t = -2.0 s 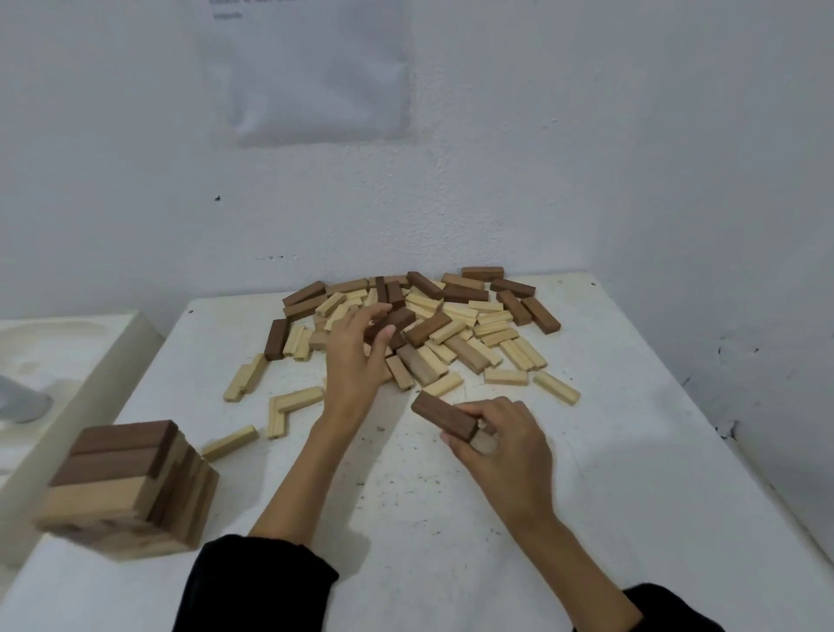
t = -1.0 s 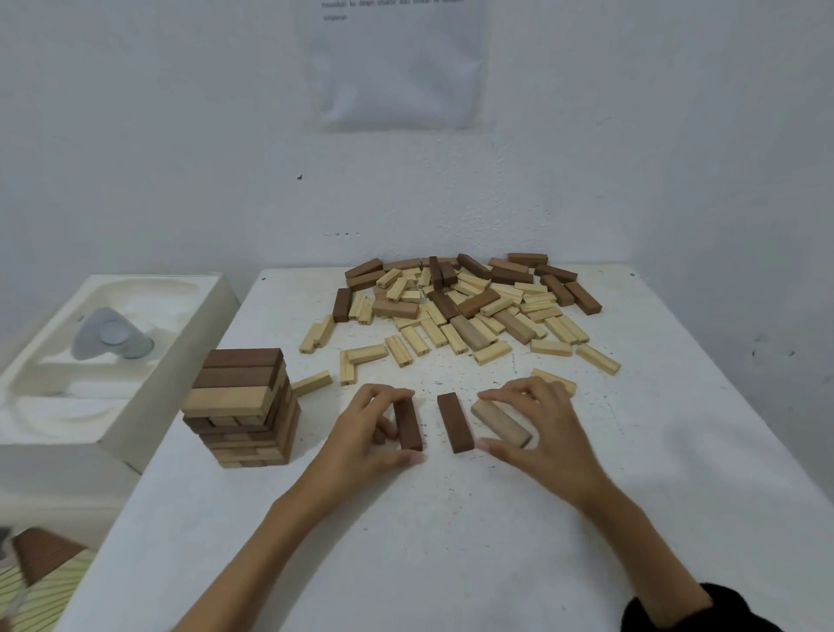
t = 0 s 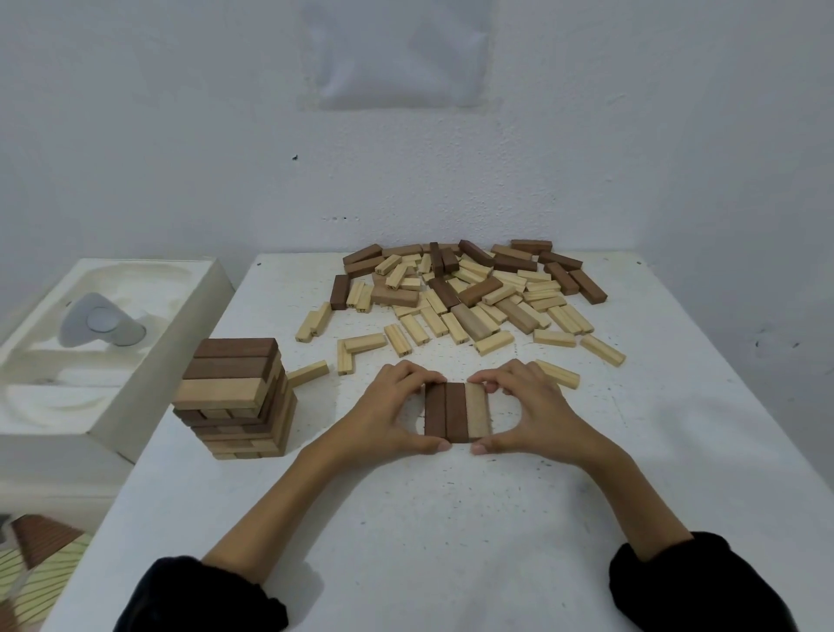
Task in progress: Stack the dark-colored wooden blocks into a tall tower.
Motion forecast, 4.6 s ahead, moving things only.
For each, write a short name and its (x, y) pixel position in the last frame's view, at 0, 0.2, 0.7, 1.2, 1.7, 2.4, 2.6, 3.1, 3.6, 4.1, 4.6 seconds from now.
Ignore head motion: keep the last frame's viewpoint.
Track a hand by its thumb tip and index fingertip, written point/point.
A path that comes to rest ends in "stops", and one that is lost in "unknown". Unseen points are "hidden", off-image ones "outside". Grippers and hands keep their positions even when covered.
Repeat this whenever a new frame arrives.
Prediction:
dark brown wooden block: (435, 410) (433, 412) (430, 413) (422, 374) (273, 338) (196, 364) (195, 363) stops
dark brown wooden block: (456, 412) (454, 413) (451, 413) (448, 375) (301, 338) (220, 361) stops
pale tan wooden block: (478, 409) (476, 411) (472, 412) (474, 374) (333, 337) (250, 360) stops
left hand: (452, 443)/(448, 379) (454, 446)/(452, 380) (451, 447)/(448, 384) (443, 416)/(443, 340) (289, 381)/(307, 306) (200, 399)/(234, 331) (199, 397)/(232, 329) (193, 400)/(230, 314) (280, 357)/(300, 299) (451, 365)/(453, 345) (445, 302)/(445, 286)
right hand: (465, 452)/(466, 377) (467, 448)/(460, 376) (459, 445)/(451, 379) (456, 414)/(448, 334) (302, 381)/(314, 297) (206, 399)/(237, 324) (204, 398)/(236, 322) (210, 406)/(238, 306) (323, 380)/(327, 297) (472, 362)/(467, 328) (479, 316)/(485, 293)

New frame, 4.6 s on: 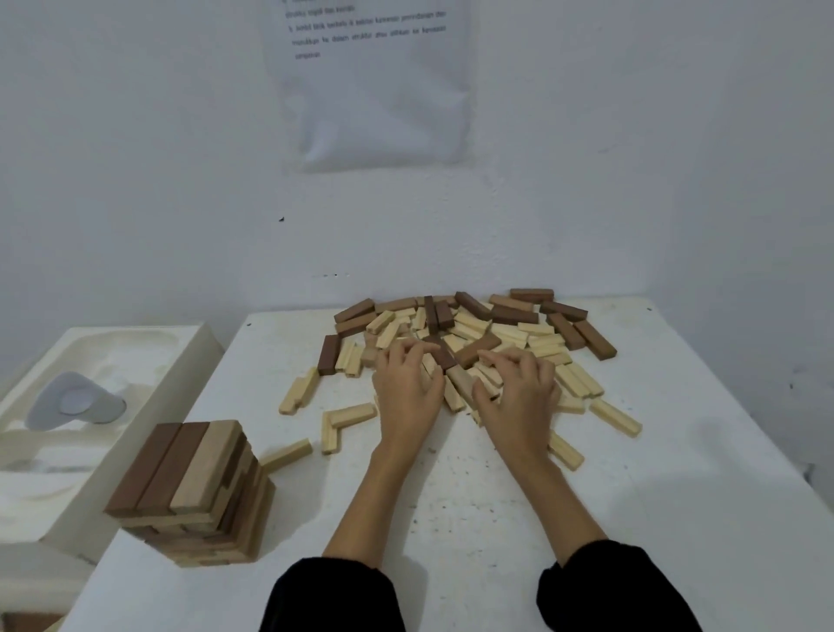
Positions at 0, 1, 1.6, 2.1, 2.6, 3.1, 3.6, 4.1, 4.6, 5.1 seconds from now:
dark brown wooden block: (442, 353) (442, 353) (442, 353) (423, 354) (431, 362) (429, 482) (431, 485) (433, 482) (449, 462) (437, 471)
dark brown wooden block: (443, 314) (443, 314) (443, 314) (442, 311) (472, 363) (465, 475) (455, 485) (457, 481) (464, 477) (449, 492)
medium brown wooden block: (477, 348) (487, 319) (459, 302) (456, 312) (493, 369) (495, 490) (492, 499) (481, 486) (483, 489) (463, 514)
left hand: (438, 366)/(438, 348) (454, 355)/(437, 324) (451, 366)/(425, 340) (450, 367)/(417, 332) (449, 387)/(428, 337) (447, 525)/(437, 445) (456, 529)/(446, 430) (476, 527)/(456, 425) (492, 505)/(454, 410) (450, 575)/(393, 427)
right hand: (476, 380)/(481, 354) (472, 334)/(472, 310) (426, 338)/(442, 294) (434, 339)/(444, 288) (459, 395)/(474, 332) (455, 523)/(463, 427) (482, 541)/(474, 447) (486, 497)/(481, 433) (527, 444)/(511, 430) (490, 540)/(496, 435)

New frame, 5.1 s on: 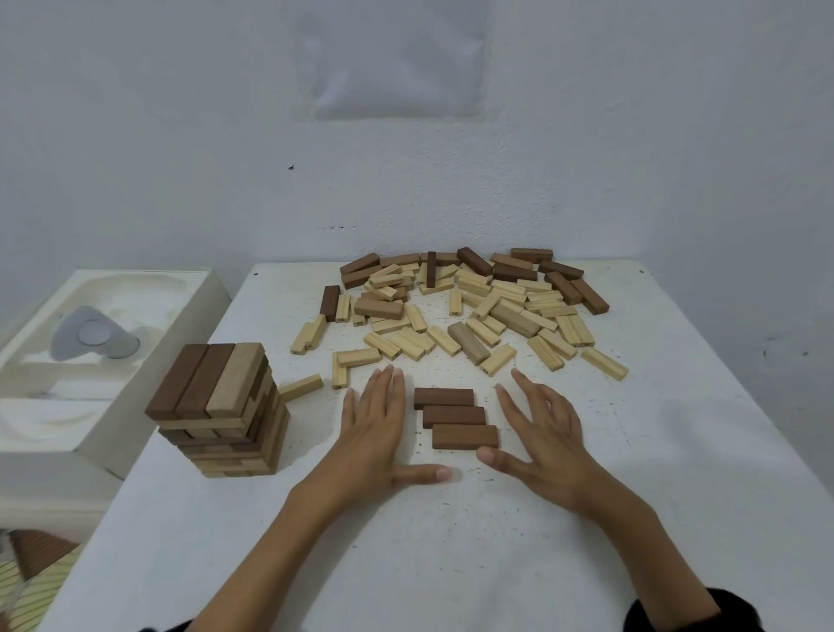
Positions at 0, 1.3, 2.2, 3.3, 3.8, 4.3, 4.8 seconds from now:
dark brown wooden block: (443, 397) (462, 367) (223, 325) (211, 344) stops
dark brown wooden block: (453, 416) (465, 387) (217, 346) (201, 365) stops
medium brown wooden block: (465, 437) (466, 411) (211, 374) (190, 390) stops
left hand: (455, 478)/(400, 363) (449, 429)/(445, 352) (186, 398)/(211, 304) (161, 415)/(195, 327) (204, 315)/(228, 270) (457, 350)/(458, 323) (503, 327)/(504, 319)
right hand: (491, 450)/(495, 374) (485, 433)/(484, 353) (231, 399)/(259, 308) (206, 416)/(233, 321) (280, 352)/(295, 289) (478, 341)/(474, 322) (545, 328)/(539, 310)

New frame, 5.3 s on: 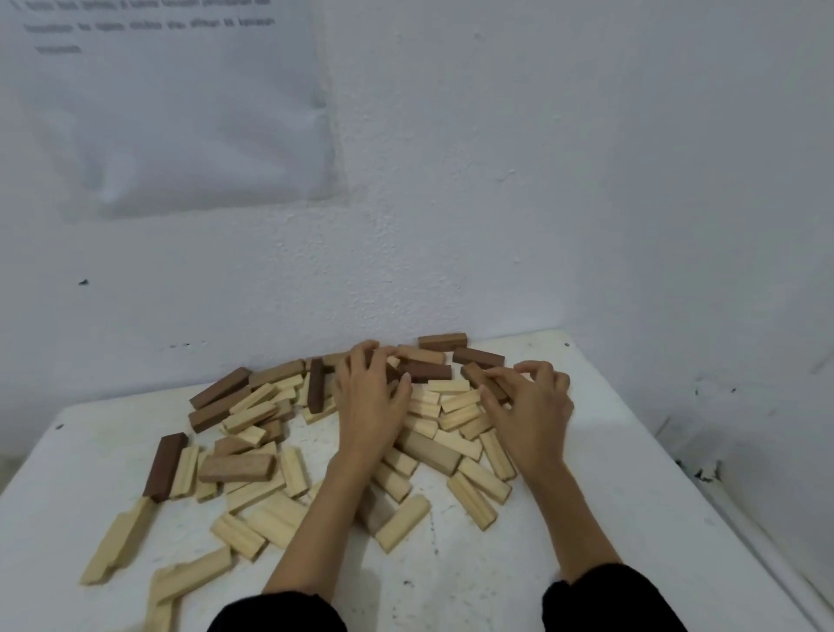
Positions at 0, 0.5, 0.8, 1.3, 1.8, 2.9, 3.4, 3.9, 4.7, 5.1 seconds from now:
dark brown wooden block: (371, 365) (372, 364) (374, 369) (374, 371) (376, 373) outside outside outside outside outside
medium brown wooden block: (482, 381) (482, 371) (472, 362) (479, 369) (465, 372) outside outside outside outside outside
dark brown wooden block: (478, 357) (478, 357) (477, 356) (476, 353) (465, 354) outside outside outside outside outside
left hand: (404, 373)/(394, 347) (391, 372)/(378, 350) (393, 374)/(376, 355) (396, 378)/(382, 356) (400, 381)/(376, 334) outside/(295, 628) outside/(309, 630) outside outside outside
right hand: (483, 387)/(487, 375) (474, 367)/(483, 356) (462, 365)/(464, 349) (473, 381)/(471, 356) (457, 388)/(457, 357) outside outside/(357, 616) outside/(338, 629) outside outside

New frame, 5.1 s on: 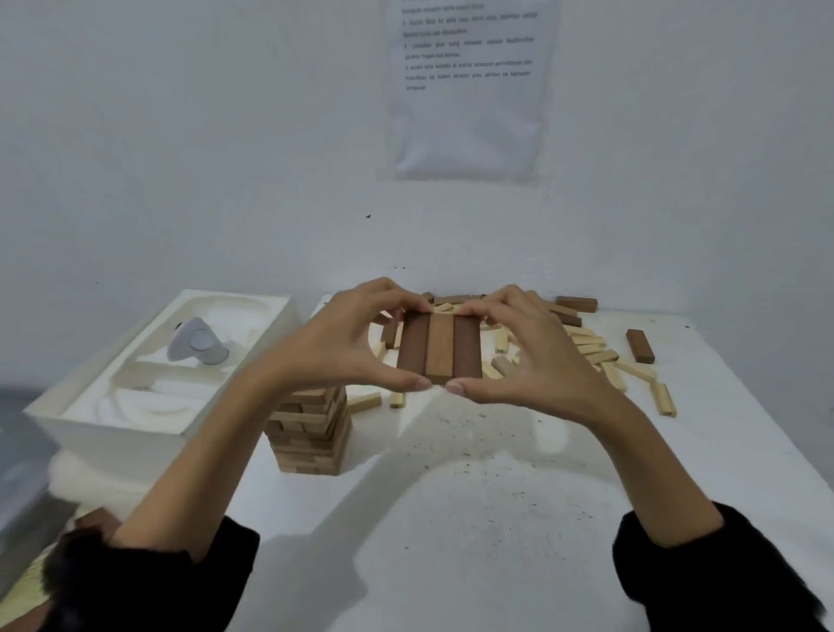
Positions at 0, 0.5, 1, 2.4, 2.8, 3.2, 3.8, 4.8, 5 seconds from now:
dark brown wooden block: (413, 344) (293, 346) (283, 362) (268, 363) stops
medium brown wooden block: (440, 345) (314, 346) (302, 361) (293, 362) stops
dark brown wooden block: (468, 347) (340, 347) (327, 362) (319, 364) stops
left hand: (431, 383)/(438, 314) (295, 377)/(320, 323) (282, 392)/(308, 337) (487, 353)/(483, 333) (451, 339)/(439, 323) (448, 331)/(432, 324) (438, 339)/(436, 326) stops
right hand: (448, 385)/(446, 310) (308, 380)/(326, 316) (295, 392)/(314, 330) (505, 346)/(501, 325) (510, 350)/(505, 337) (554, 315)/(556, 305) (550, 327)/(549, 314) (550, 331)/(553, 307) (553, 330)/(556, 304)

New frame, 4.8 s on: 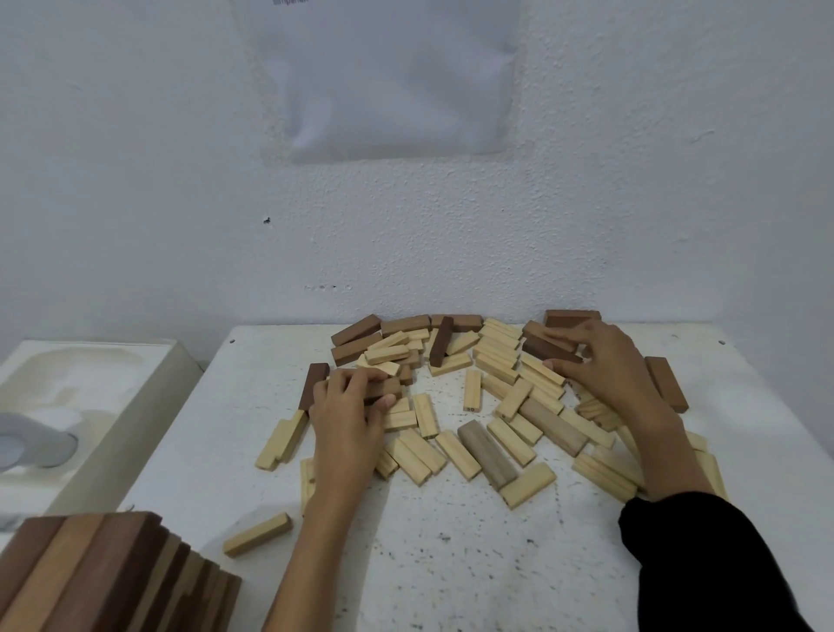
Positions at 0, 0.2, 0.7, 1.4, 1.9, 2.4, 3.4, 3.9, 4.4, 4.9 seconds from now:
light brown wooden block: (371, 388) (371, 388) (379, 378) (415, 529) (419, 596) (421, 604) (427, 605) (443, 615) (310, 609) outside
light brown wooden block: (550, 336) (552, 335) (558, 352) outside outside outside outside outside outside outside
dark brown wooden block: (551, 352) (554, 350) (556, 377) outside outside outside outside outside outside outside
left hand: (386, 393)/(383, 374) (380, 395)/(382, 372) (373, 393)/(382, 361) (406, 536)/(427, 498) outside/(412, 543) outside/(417, 534) outside/(413, 561) outside/(415, 568) outside/(284, 483) outside
right hand: (540, 364)/(543, 327) (544, 362)/(547, 325) (545, 392)/(560, 345) outside outside/(441, 561) outside/(440, 561) outside/(452, 574) outside/(475, 591) outside/(383, 561) outside/(18, 535)

